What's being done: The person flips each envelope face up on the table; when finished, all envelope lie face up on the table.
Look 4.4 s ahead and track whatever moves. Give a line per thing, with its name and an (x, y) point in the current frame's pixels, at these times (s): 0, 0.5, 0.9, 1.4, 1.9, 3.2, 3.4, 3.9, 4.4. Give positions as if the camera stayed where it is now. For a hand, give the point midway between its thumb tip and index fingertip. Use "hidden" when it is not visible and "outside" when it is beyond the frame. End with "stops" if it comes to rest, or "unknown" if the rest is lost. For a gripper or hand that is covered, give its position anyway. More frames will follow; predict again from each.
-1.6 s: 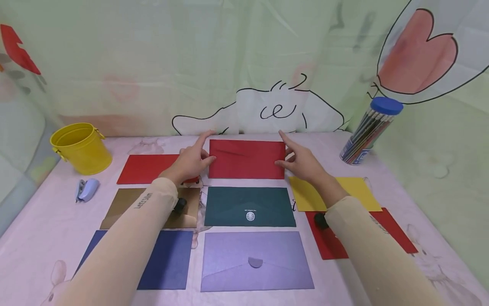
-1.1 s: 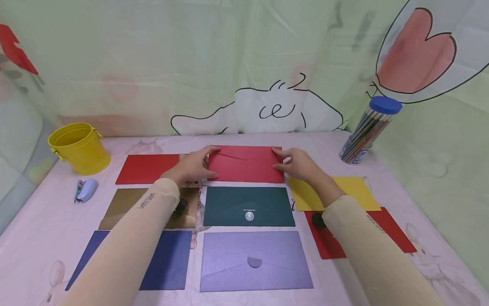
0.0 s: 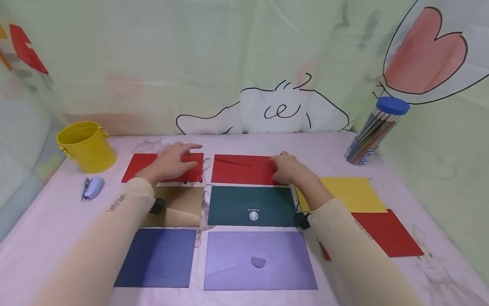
red envelope: (163, 167) (163, 167) (163, 167) (168, 168) (168, 168) (170, 151) (171, 151) (172, 159) (171, 164)
left hand: (209, 157) (161, 164) (162, 170) (159, 172) (157, 174) (150, 132) (151, 133) (158, 146) (163, 160)
right hand: (279, 171) (234, 171) (214, 176) (213, 178) (213, 177) (216, 142) (217, 141) (214, 154) (211, 161)

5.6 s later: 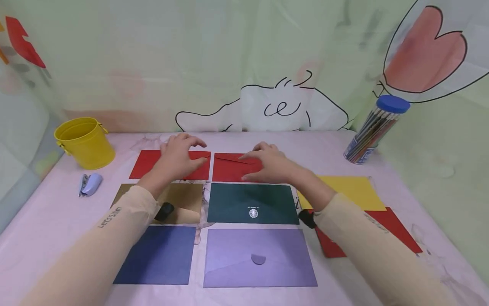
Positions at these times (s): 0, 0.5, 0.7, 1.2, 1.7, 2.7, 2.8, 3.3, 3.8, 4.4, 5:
red envelope: (364, 233) (364, 233) (363, 232) (362, 240) (363, 243) (374, 236) (375, 233) (366, 233) (367, 246) (366, 251) (363, 251)
left hand: (217, 156) (307, 207) (337, 226) (342, 255) (345, 256) (350, 237) (351, 225) (343, 220) (342, 238) (342, 243) (331, 199)
right hand: (255, 170) (372, 212) (394, 226) (406, 245) (406, 251) (414, 238) (417, 227) (416, 222) (413, 236) (405, 237) (381, 201)

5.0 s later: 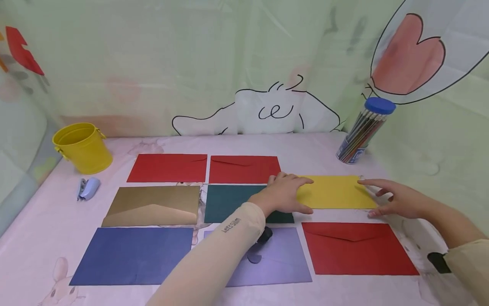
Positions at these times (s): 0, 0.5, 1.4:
yellow envelope: (332, 192) (333, 194) (342, 180)
left hand: (323, 198) (317, 202) (316, 166)
right hand: (372, 199) (369, 203) (383, 177)

